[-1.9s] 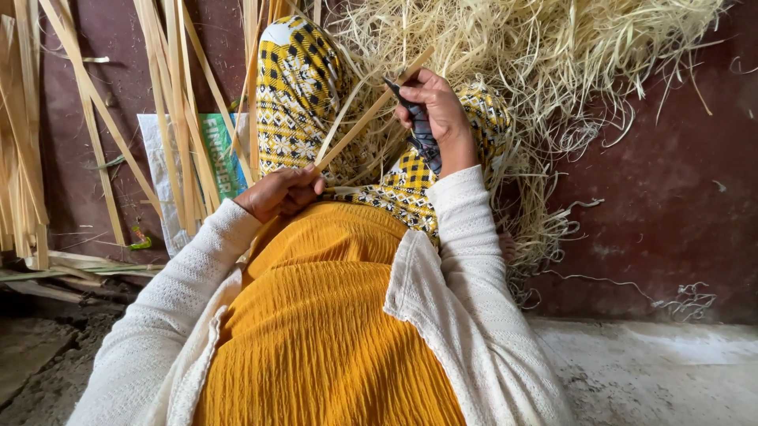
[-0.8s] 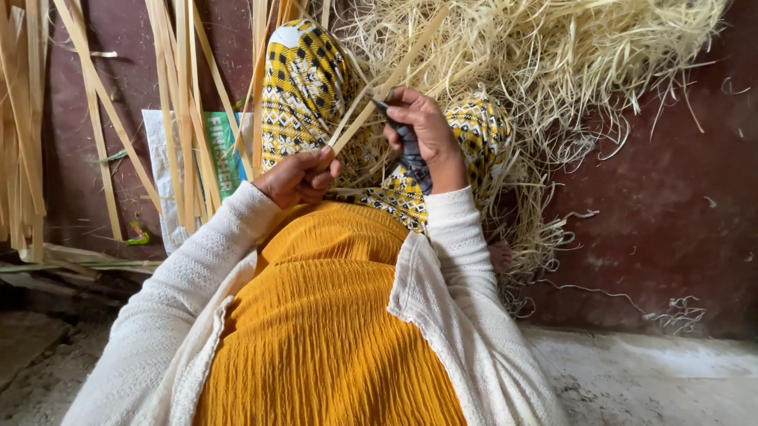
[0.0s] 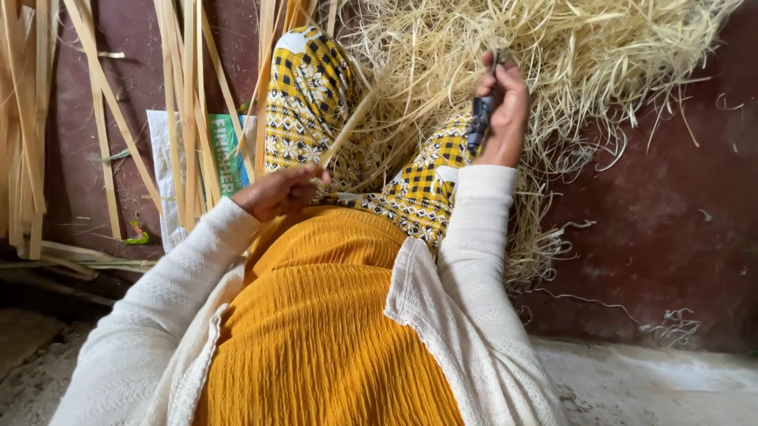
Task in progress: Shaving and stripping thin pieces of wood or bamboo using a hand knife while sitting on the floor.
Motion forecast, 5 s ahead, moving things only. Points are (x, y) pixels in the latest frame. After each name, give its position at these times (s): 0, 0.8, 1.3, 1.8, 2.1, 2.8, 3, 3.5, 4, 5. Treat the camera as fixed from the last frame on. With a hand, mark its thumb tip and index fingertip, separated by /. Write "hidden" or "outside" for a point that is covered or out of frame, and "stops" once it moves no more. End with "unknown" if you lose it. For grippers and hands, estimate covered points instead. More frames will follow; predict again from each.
knife with dark wrapped handle: (483, 106) (398, 143) (412, 137) (424, 140) (407, 158) (399, 161) (398, 160) (401, 163) (405, 162) (426, 138)
thin bamboo strip: (333, 151) (319, 73) (353, 97) (364, 114) (383, 105) (382, 102) (381, 103) (382, 104) (389, 100) (393, 105)
left hand: (313, 164)/(326, 181) (344, 71)/(346, 67) (240, 99)/(268, 95) (352, 123)/(352, 102) (372, 127)/(382, 134) (380, 125)/(380, 135) (380, 124)/(375, 137) (381, 118)/(367, 146) (379, 119)/(357, 153) (366, 133)/(374, 122)
right hand: (499, 62)/(498, 48) (399, 100)/(396, 91) (412, 100)/(404, 89) (417, 102)/(413, 90) (396, 118)/(387, 98) (381, 124)/(386, 90) (381, 124)/(386, 96) (386, 124)/(389, 108) (391, 123)/(386, 112) (414, 103)/(423, 77)

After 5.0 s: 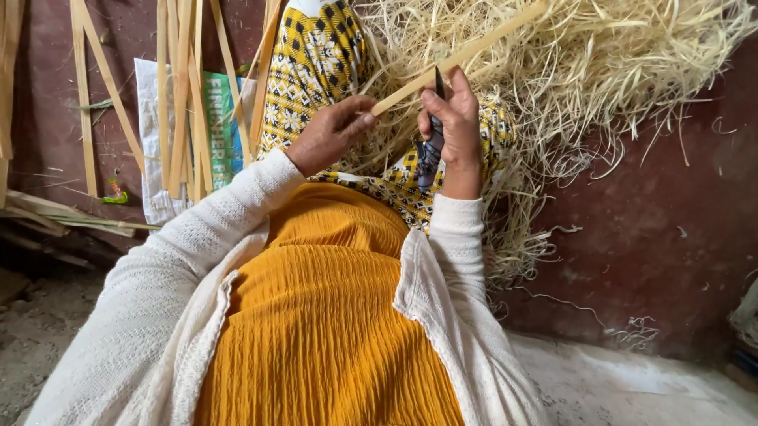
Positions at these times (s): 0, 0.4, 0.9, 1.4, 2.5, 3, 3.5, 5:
knife with dark wrapped handle: (432, 133) (468, 122) (401, 141) (388, 152) (377, 167) (371, 159) (372, 145) (379, 129)
thin bamboo strip: (403, 93) (362, 90) (155, 53) hidden hidden hidden hidden hidden
thin bamboo strip: hidden hidden hidden hidden (200, 29) (215, 35) (213, 24) (392, 66)
left hand: (372, 120)/(379, 108) (333, 119)/(336, 113) (173, 83)/(149, 64) (212, 68)/(204, 46) (218, 87)/(224, 70) (206, 69)/(207, 67) (212, 58)/(209, 47) (351, 98)/(360, 100)
right hand: (425, 94)/(438, 69) (479, 80)/(500, 76) (398, 89)/(398, 84) (382, 106)/(384, 97) (374, 126)/(383, 101) (363, 116)/(366, 94) (368, 109)/(363, 95) (382, 90)/(372, 83)

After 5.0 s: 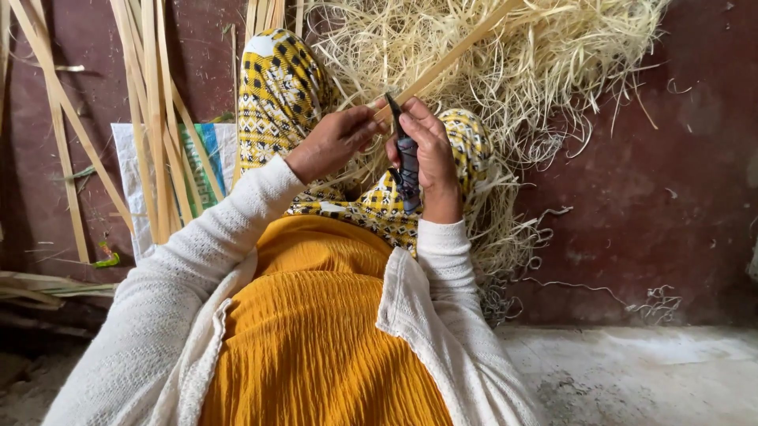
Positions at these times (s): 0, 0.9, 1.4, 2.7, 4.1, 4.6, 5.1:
knife with dark wrapped handle: (405, 151) (399, 164) (398, 167) (431, 146) (401, 160) (393, 160) (409, 151)
thin bamboo strip: (409, 92) (402, 102) (395, 111) (359, 142) (363, 108) (378, 102) (374, 119)
left hand: (375, 128)/(381, 129) (376, 130)/(369, 135) (378, 128)/(350, 150) (330, 169)/(307, 192) (347, 124)/(351, 138) (356, 121)/(365, 128) (353, 138)/(360, 147)
right hand: (402, 115)/(391, 111) (390, 128)/(395, 108) (389, 132)/(388, 117) (427, 114)/(429, 103) (389, 127)/(382, 90) (378, 127)/(377, 117) (401, 116)/(400, 107)

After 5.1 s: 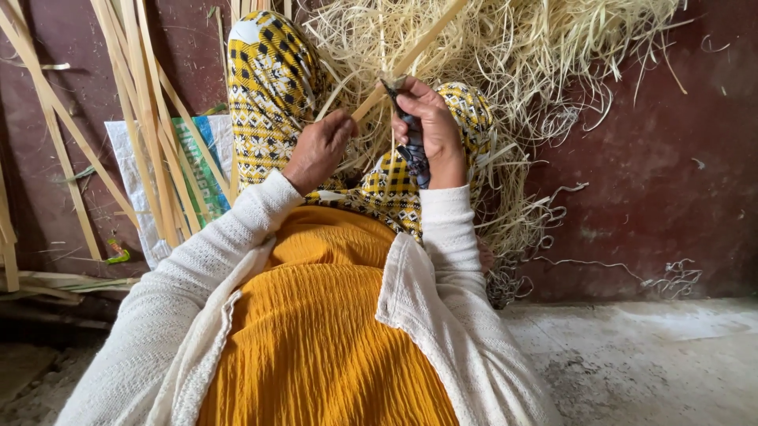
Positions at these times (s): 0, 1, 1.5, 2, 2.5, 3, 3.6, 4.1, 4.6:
knife with dark wrapped handle: (410, 135) (419, 123) (428, 115) (454, 102) (435, 122) (386, 139) (418, 113) (427, 103) (491, 85)
thin bamboo strip: (370, 103) (363, 113) (354, 123) (336, 143) (330, 105) (360, 92) (356, 115) (342, 124) (333, 127)
left hand: (349, 125)/(357, 134) (340, 137)/(347, 151) (325, 152)/(330, 166) (296, 175)/(304, 188) (309, 132)/(316, 140) (344, 110)/(348, 119) (332, 140)/(334, 150) (316, 153)/(318, 163) (285, 167)/(291, 170)
right hand: (399, 98)/(398, 88) (412, 89)/(409, 77) (421, 80)/(415, 59) (452, 63)/(451, 52) (427, 78)/(424, 53) (363, 108)/(365, 97) (408, 77)/(406, 66) (418, 65)/(416, 54) (503, 38)/(505, 22)

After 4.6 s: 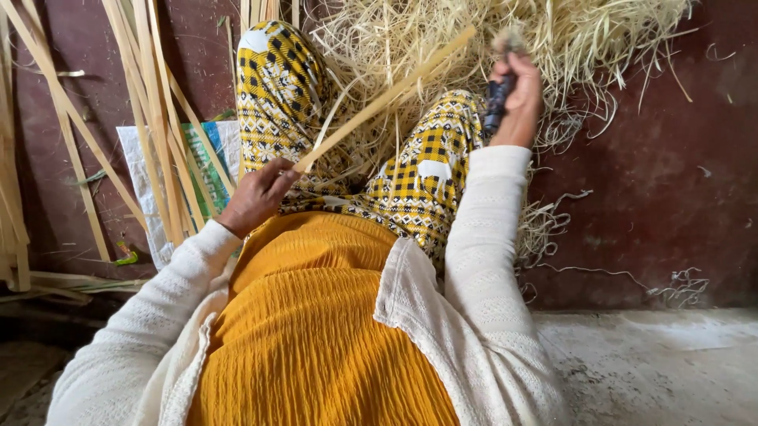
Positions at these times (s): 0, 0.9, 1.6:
knife with dark wrapped handle: (499, 92) (387, 144) (393, 144)
thin bamboo strip: (341, 133) (372, 94) (377, 93)
left hand: (294, 172)/(299, 175) (357, 115)/(366, 122) (362, 113)/(350, 135)
right hand: (511, 46)/(513, 30) (371, 113)/(369, 90) (376, 110)/(373, 104)

